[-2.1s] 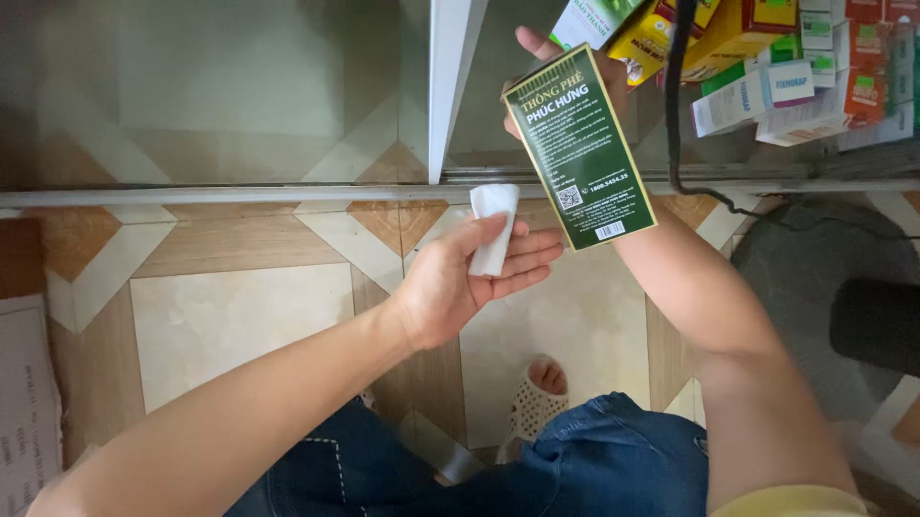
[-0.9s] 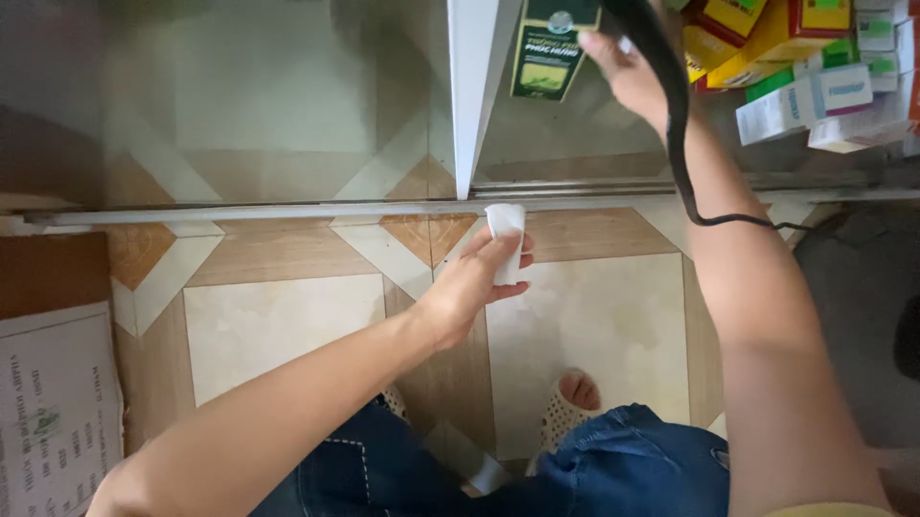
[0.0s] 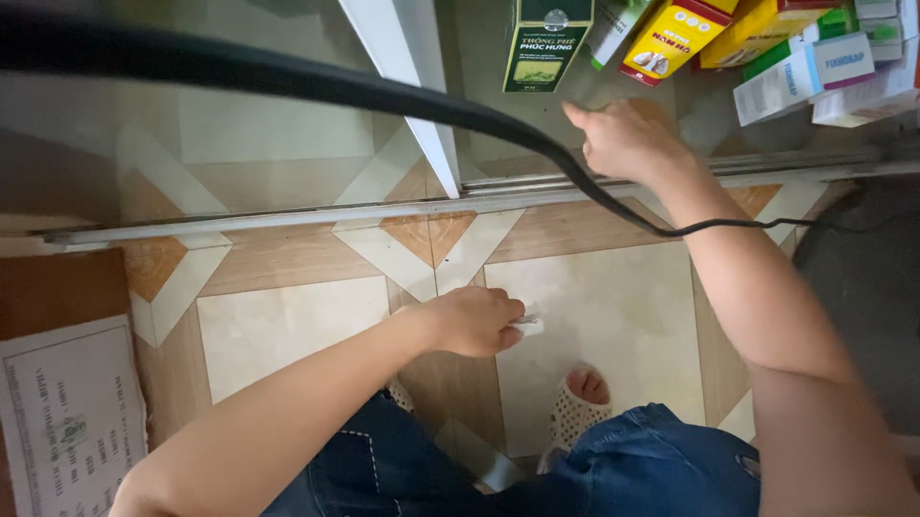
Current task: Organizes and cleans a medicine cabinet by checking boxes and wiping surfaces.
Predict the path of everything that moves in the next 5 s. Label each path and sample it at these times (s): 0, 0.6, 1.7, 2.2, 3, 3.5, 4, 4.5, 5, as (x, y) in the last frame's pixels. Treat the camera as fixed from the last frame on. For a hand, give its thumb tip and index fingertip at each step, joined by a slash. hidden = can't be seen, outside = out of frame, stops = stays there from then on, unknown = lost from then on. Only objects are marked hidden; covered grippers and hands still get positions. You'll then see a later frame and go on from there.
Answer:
folded white wipe: (528, 325) (527, 333) (519, 333) (523, 337) (531, 340) (522, 336) (537, 338) (533, 346) (544, 357)
left hand: (516, 336)/(510, 324) (513, 342)/(508, 335) (504, 342)/(500, 333) (508, 345)/(501, 338) (515, 347)/(511, 334) (510, 345)/(502, 335) (522, 349)/(519, 335) (520, 353)/(515, 341) (527, 364)/(525, 349)
right hand: (584, 139)/(561, 108) (566, 153)/(541, 102) (545, 149)/(524, 97) (516, 123)/(521, 106) (580, 136)/(581, 143) outside outside (872, 514)/(873, 508) (605, 208)/(604, 198)

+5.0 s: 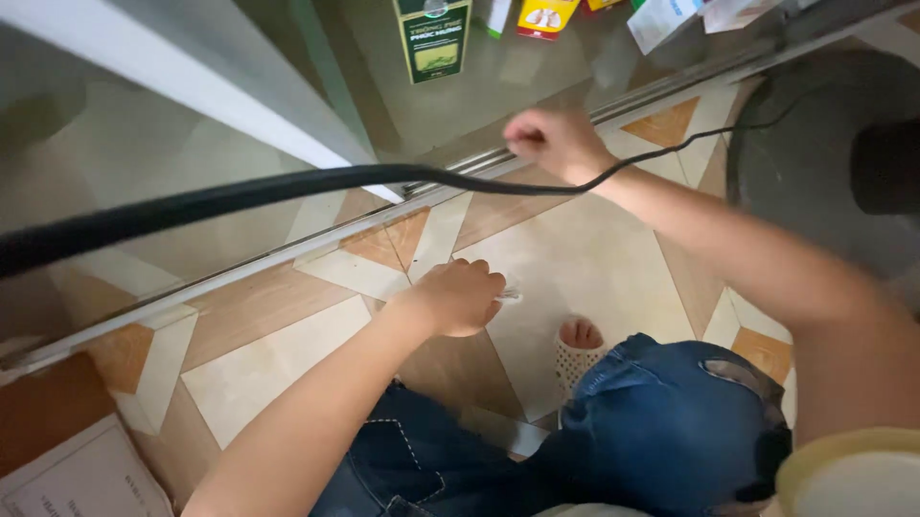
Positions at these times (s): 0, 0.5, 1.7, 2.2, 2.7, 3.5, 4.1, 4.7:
folded white wipe: (507, 297) (514, 303) (495, 242) (501, 260) (494, 267) (492, 269) (493, 276) (491, 280)
left hand: (494, 308)/(489, 297) (495, 314)/(491, 301) (486, 255)/(475, 245) (490, 272)/(481, 263) (484, 280)/(475, 271) (482, 282)/(473, 276) (484, 289)/(476, 281) (480, 292)/(474, 283)
right hand: (514, 143)/(510, 135) (465, 96)/(480, 98) (463, 113)/(474, 106) (462, 125)/(466, 102) (480, 86)/(484, 85) (457, 86)/(457, 92) (454, 101)/(448, 96) (496, 50)/(494, 58)

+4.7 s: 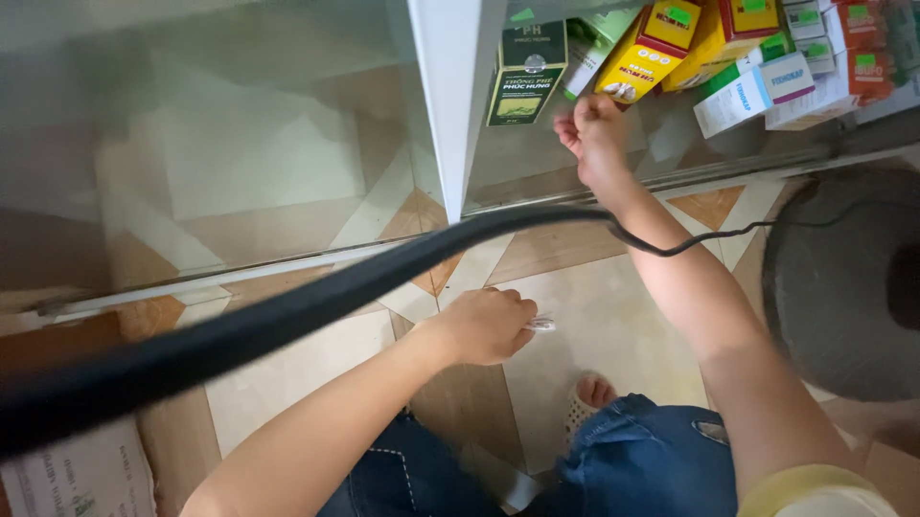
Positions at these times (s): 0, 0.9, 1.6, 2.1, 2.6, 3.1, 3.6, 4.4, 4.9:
folded white wipe: (539, 325) (542, 309) (488, 299) (481, 290) (495, 299) (559, 254) (491, 248) (448, 246) (446, 252)
left hand: (527, 334)/(521, 324) (530, 320)/(522, 308) (487, 312)/(480, 298) (476, 305)/(471, 294) (491, 313)/(486, 299) (557, 281)/(548, 265) (525, 273)/(527, 241) (487, 243)/(497, 227) (484, 246)/(504, 209)
right hand: (578, 100)/(575, 107) (838, 290)/(839, 296) unknown

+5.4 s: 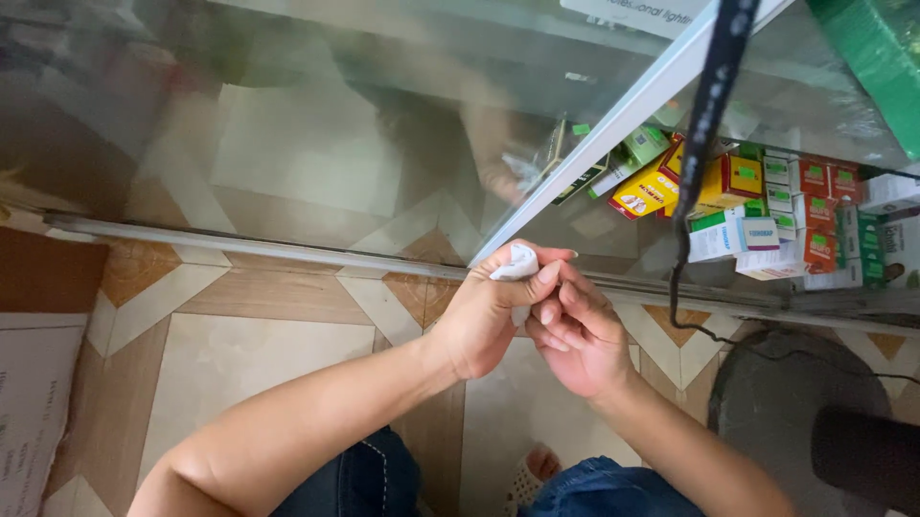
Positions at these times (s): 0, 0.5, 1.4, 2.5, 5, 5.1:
folded white wipe: (517, 267) (516, 267) (565, 274) (505, 358) (445, 389) (433, 381)
sliding glass cabinet door: (316, 129) (316, 129) (316, 129) (316, 129) (455, 188) (456, 188)
left hand: (553, 271)/(565, 260) (552, 271)/(562, 265) (568, 313)/(572, 257) (499, 328)/(508, 330) (435, 385)/(444, 370) (427, 382)/(436, 366)
right hand: (578, 292)/(567, 271) (580, 292)/(562, 273) (584, 274)/(576, 250) (570, 279)/(564, 274) unknown

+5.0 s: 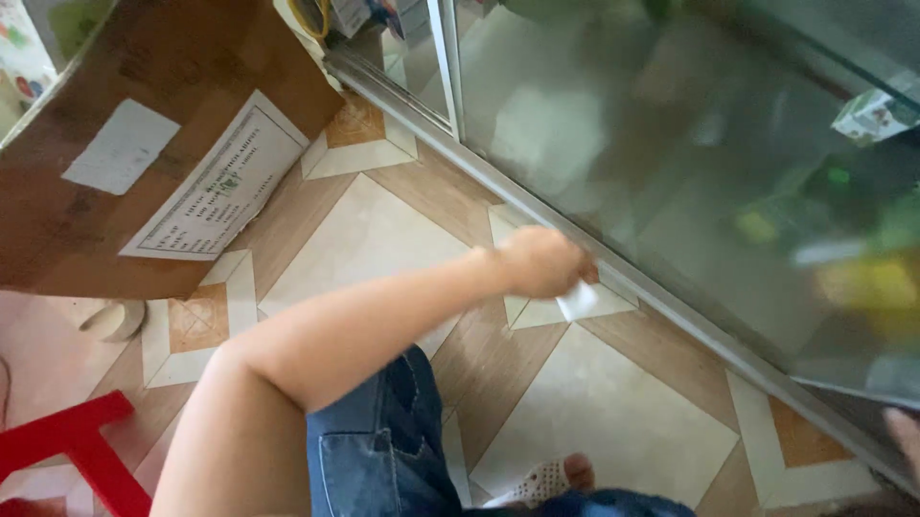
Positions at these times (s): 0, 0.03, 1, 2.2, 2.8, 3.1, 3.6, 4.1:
folded white wipe: (576, 300) (571, 287) (592, 361) hidden (545, 103) (608, 151) (693, 243) hidden
sliding glass cabinet door: (700, 167) (700, 168) (683, 118) stops
sliding glass cabinet door: (647, 144) (647, 144) (647, 144) hidden (681, 111) (720, 139) (788, 227) (793, 241)
left hand: (572, 289)/(586, 287) (568, 282)/(581, 280) (598, 336)/(607, 345) unknown

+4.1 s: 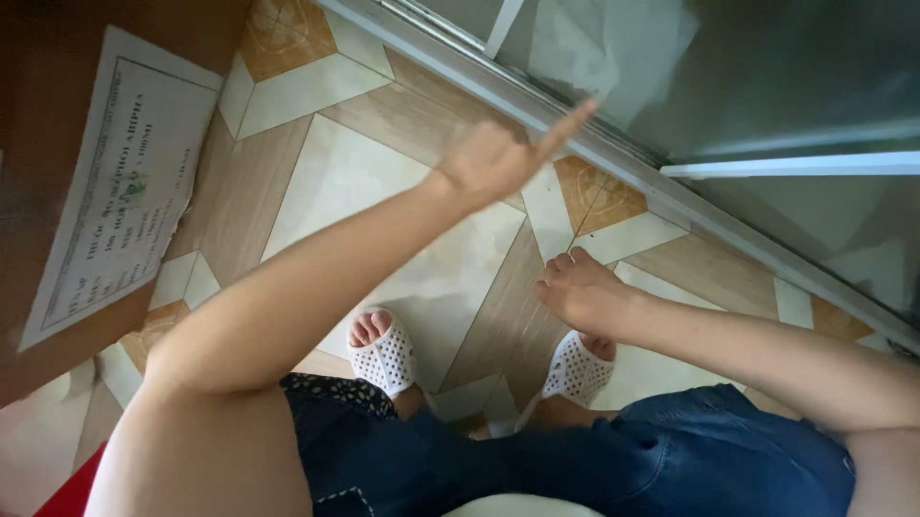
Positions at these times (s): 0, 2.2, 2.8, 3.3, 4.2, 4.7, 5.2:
folded white wipe: hidden hidden (663, 249) (649, 186) (445, 60) (465, 72) (609, 173)
sliding glass cabinet door: (747, 108) (896, 180) outside (810, 278) stops
sliding glass cabinet door: (834, 230) (834, 230) (912, 269) (809, 284) stops
right hand: (566, 313)/(552, 291) (633, 97)/(604, 80) (662, 146)/(617, 135) (641, 189)/(621, 179) (537, 173)/(539, 130) (537, 169)/(567, 114) (499, 402)/(492, 378)

